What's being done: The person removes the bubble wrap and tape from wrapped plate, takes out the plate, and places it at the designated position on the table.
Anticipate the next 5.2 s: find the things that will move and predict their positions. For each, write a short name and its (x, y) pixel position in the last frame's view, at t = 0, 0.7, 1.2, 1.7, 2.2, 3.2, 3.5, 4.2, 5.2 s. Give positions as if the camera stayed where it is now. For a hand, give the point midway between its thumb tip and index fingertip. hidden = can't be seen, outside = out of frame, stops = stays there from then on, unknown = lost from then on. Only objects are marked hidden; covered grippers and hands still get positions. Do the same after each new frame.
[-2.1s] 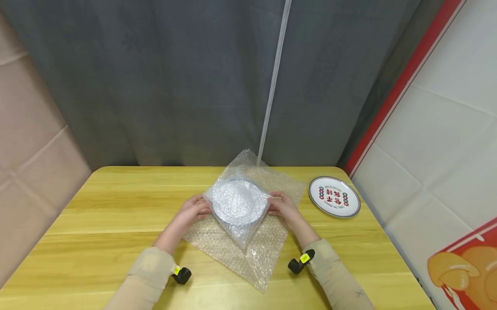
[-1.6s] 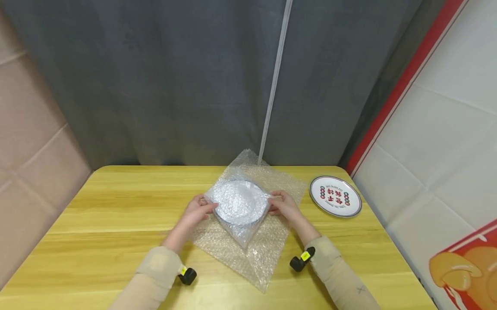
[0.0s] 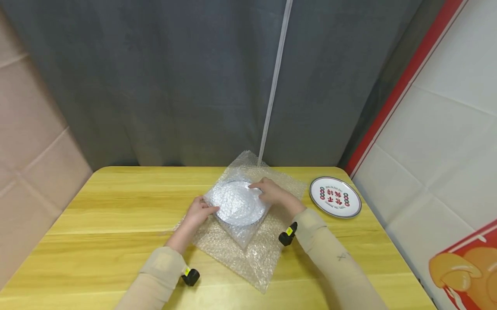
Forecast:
left hand: (209, 204) (209, 203) (209, 203) (210, 200) (202, 195) (189, 196) (182, 201) (181, 211) (184, 218)
right hand: (254, 193) (255, 193) (256, 194) (258, 193) (261, 191) (277, 189) (281, 199) (287, 216) (290, 211)

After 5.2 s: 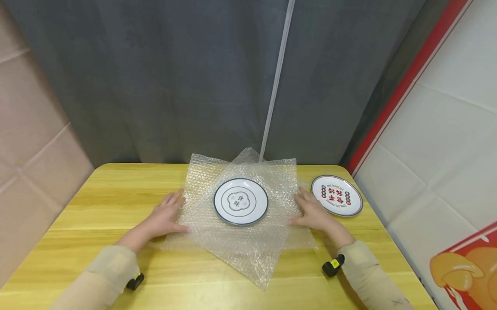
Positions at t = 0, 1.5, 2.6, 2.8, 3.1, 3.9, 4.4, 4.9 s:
white plate with blue rim and flower outline: (241, 202) (241, 202) (241, 202) (241, 202) (241, 202) (241, 202) (243, 200) (250, 195)
right hand: (291, 209) (284, 209) (273, 197) (270, 198) (266, 200) (266, 204) (267, 205) (275, 201)

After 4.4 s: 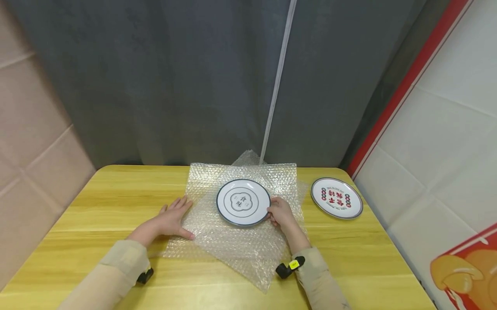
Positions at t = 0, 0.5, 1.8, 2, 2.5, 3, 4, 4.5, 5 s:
white plate with blue rim and flower outline: (244, 202) (251, 197) (281, 191) (286, 190) (300, 189) (315, 189) (336, 194) (339, 198) hidden
right hand: (268, 207) (275, 204) (306, 201) (311, 201) (325, 202) (340, 205) (360, 214) (364, 217) unknown

